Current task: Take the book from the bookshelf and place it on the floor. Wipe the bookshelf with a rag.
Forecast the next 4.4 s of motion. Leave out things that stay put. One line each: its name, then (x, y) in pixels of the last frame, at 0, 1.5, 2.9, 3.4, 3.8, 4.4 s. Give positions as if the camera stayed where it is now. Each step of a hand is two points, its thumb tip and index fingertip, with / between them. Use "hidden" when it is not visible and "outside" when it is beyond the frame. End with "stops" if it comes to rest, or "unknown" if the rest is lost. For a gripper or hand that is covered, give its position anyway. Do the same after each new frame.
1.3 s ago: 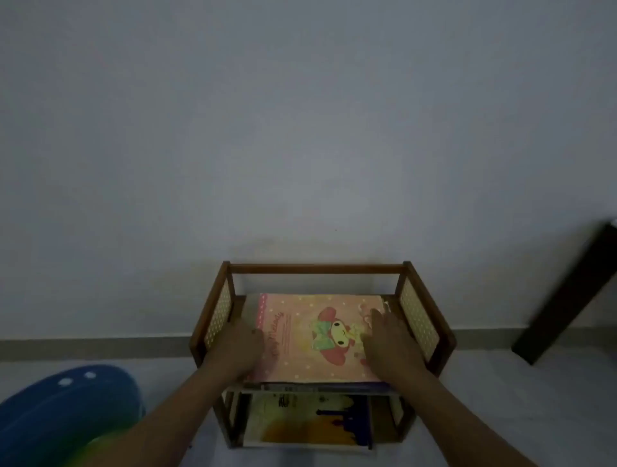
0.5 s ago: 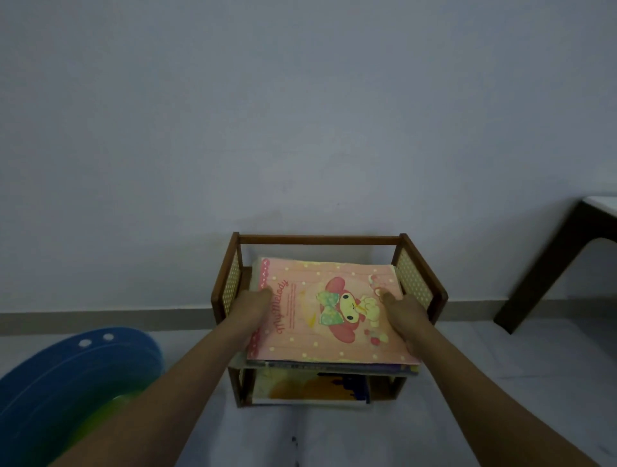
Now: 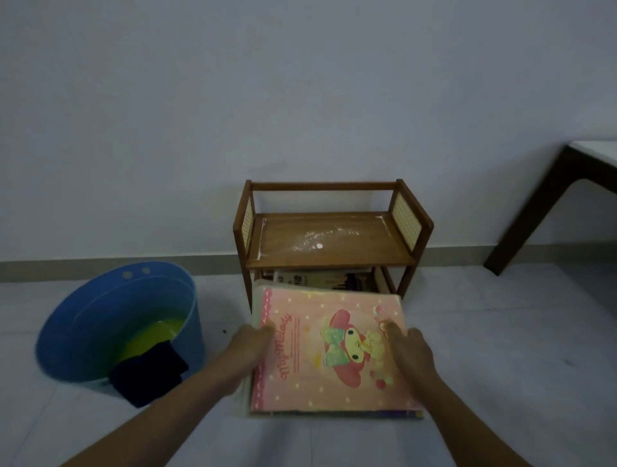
pink cartoon book stack: (333, 351) (312, 454) (312, 454) (312, 454) hidden hidden
yellow Thai textbook: (323, 280) (317, 307) (310, 388) stops
dark blue rag: (148, 374) (148, 374) (148, 374) (106, 387) (199, 266) (314, 234)
left hand: (270, 321)/(281, 342) (292, 293)/(297, 298) (170, 337)/(161, 317) (128, 375)/(124, 368) (218, 230)/(219, 227) (270, 206)/(253, 185)
right hand: (390, 321)/(397, 333) (356, 292)/(356, 303) (201, 326)/(207, 301) (147, 363)/(138, 360) (216, 269)/(219, 249) (302, 251)/(303, 225)

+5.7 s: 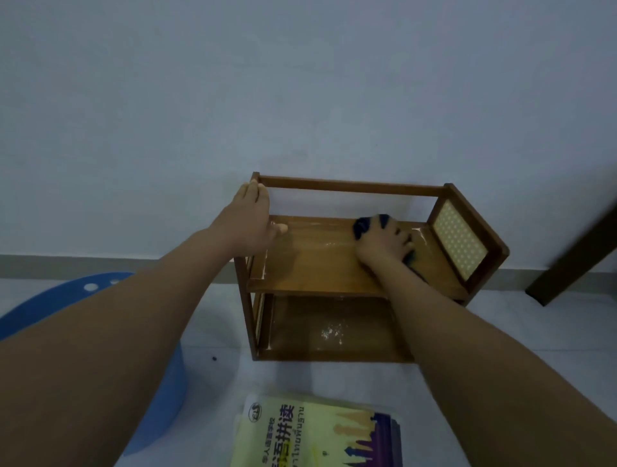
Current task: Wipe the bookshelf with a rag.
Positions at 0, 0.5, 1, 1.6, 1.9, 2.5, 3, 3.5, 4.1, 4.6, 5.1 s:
dark blue rag: (378, 235) (357, 248) (285, 265) (295, 178) (363, 196) (285, 264) (393, 266) (309, 274) (379, 324) (305, 326) (275, 313)
left hand: (285, 223)/(262, 183) (288, 203)/(260, 185) (287, 207)/(263, 183) (290, 209)/(268, 181) (286, 213)/(265, 181) (260, 226)/(262, 215) (254, 246)/(251, 241) (249, 244)/(251, 247) (254, 311)/(257, 294) (254, 316)/(246, 299) (255, 317)/(254, 297)
right hand: (364, 239)/(378, 219) (361, 256)/(357, 228) (292, 277)/(278, 248) (284, 199)/(281, 166) (365, 223)/(353, 184) (285, 281)/(278, 250) (402, 271)/(394, 242) (319, 302)/(305, 265) (381, 340)/(382, 310) (309, 347)/(301, 315) (275, 331)/(273, 303)

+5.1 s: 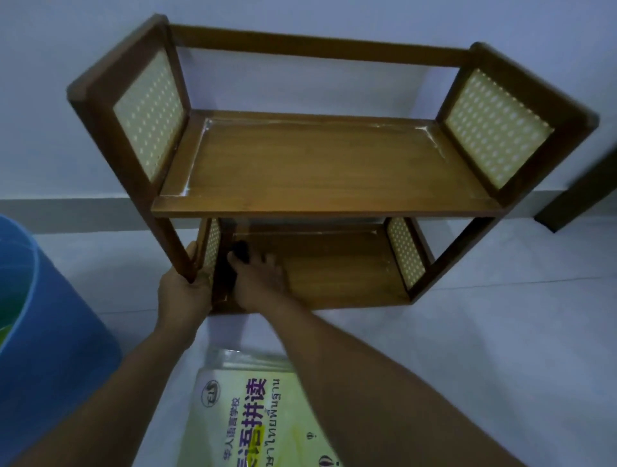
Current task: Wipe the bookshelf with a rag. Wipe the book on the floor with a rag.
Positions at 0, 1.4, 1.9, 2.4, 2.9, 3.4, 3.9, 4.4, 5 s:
dark blue rag: (236, 262) (361, 255) (320, 249) (229, 289) (361, 309) outside outside (229, 446) (188, 459)
left hand: (204, 269)/(200, 242) (201, 269)/(198, 243) (202, 267)/(195, 242) (201, 273)/(195, 246) (211, 310)/(175, 287) outside/(184, 455) outside/(191, 427) outside/(200, 431) outside/(201, 439)
right hand: (237, 284)/(234, 250) (351, 265)/(371, 247) (328, 262)/(330, 236) (227, 311)/(220, 274) (366, 319)/(366, 277) outside outside/(240, 443) outside/(227, 413) outside/(171, 437)

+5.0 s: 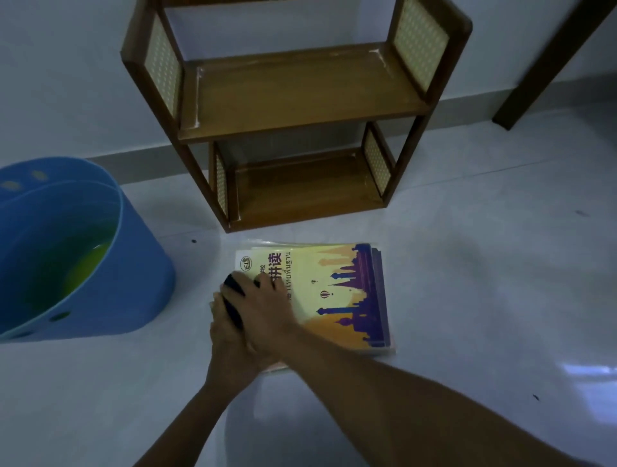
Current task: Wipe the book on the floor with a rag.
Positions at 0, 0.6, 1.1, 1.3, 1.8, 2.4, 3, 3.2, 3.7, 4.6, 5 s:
yellow Thai textbook: (310, 299) (310, 299) (310, 299) (310, 299) (311, 295) (309, 272) (297, 296) (297, 296) (297, 296) (272, 225) (278, 222)
dark blue rag: (237, 298) (310, 276) (280, 312) (349, 268) (372, 264) (397, 202) (288, 337) (313, 246) (351, 253) (344, 284) (361, 298)
left hand: (289, 350)/(243, 288) (294, 349)/(223, 298) (293, 348)/(226, 301) (294, 346)/(226, 300) (286, 350)/(300, 309) (252, 266)/(265, 273) (255, 304)/(240, 277) (252, 309)/(238, 278) (262, 342)/(261, 291) (199, 223)/(206, 209) (200, 219)/(206, 204)
right hand: (238, 317)/(224, 286) (319, 294)/(300, 260) (291, 332)/(268, 298) (354, 291)/(343, 254) (381, 278)/(379, 243) (397, 207)/(402, 185) (301, 352)/(268, 333) (317, 261)/(306, 229) (353, 265)/(349, 234) (319, 297)/(339, 243) (317, 230)/(316, 214)

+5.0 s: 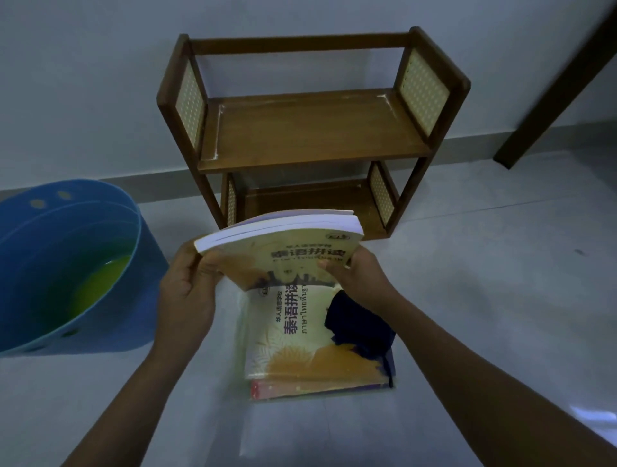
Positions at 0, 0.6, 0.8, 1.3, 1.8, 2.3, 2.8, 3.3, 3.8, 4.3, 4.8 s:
yellow Thai textbook: (284, 252) (445, 273) (454, 299) (448, 317) stops
yellow Thai textbook in plastic sleeve: (316, 329) (316, 329) (316, 329) (316, 329) (316, 329) (316, 329) (316, 329) (316, 320) (317, 312) (340, 270) (297, 323)
dark blue rag: (360, 324) (360, 324) (360, 324) (360, 324) (328, 328) (269, 311) (298, 348) (378, 309) (393, 315) (432, 296) (385, 282)
left hand: (214, 248)/(220, 234) (399, 239)/(407, 214) (408, 263)/(409, 261) (416, 272)/(405, 259) (280, 386)/(250, 302) (294, 370)/(250, 298) (296, 369)/(246, 299) (296, 364)/(299, 337) (280, 358)/(292, 330) (299, 306)/(308, 274) (264, 326)/(267, 312)
right hand: (322, 260)/(321, 245) (477, 249)/(481, 236) (476, 269)/(481, 259) (468, 296)/(471, 287) (325, 365)/(328, 320) (275, 338)/(258, 300) (318, 381)/(291, 345) (380, 320)/(378, 293) (398, 313)/(399, 291) (436, 293)/(443, 277) (386, 286)/(378, 273)

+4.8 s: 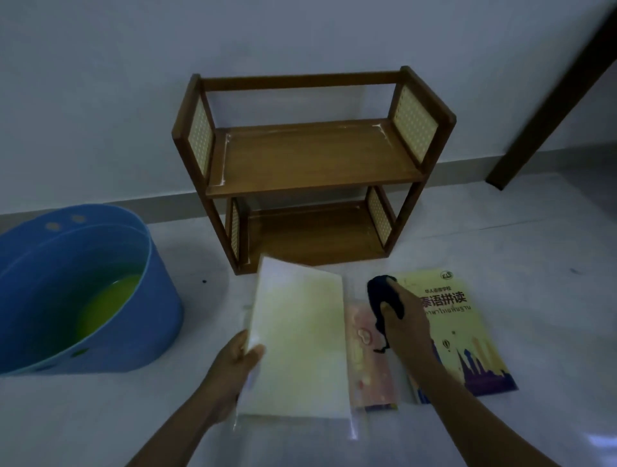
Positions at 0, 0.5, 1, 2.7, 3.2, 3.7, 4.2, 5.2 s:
yellow Thai textbook in plastic sleeve: (299, 342) (290, 341) (288, 344) (289, 296) (282, 275) (428, 279) (457, 329) (444, 327)
dark blue rag: (385, 300) (265, 376) (265, 322) (364, 356) (364, 356) (364, 356) (364, 356) (295, 383)
left hand: (267, 345)/(270, 331) (248, 335)/(258, 331) (232, 330)/(257, 333) (237, 302)/(236, 292) (241, 295)/(239, 284) (384, 266)/(377, 257) (431, 312)/(424, 317) (288, 409)/(248, 350)
right hand: (385, 304)/(377, 292) (272, 388)/(252, 373) (279, 333)/(262, 306) (330, 315)/(337, 265) (336, 285)/(331, 277) (486, 265)/(479, 248) (489, 312)/(479, 301) (299, 406)/(285, 382)

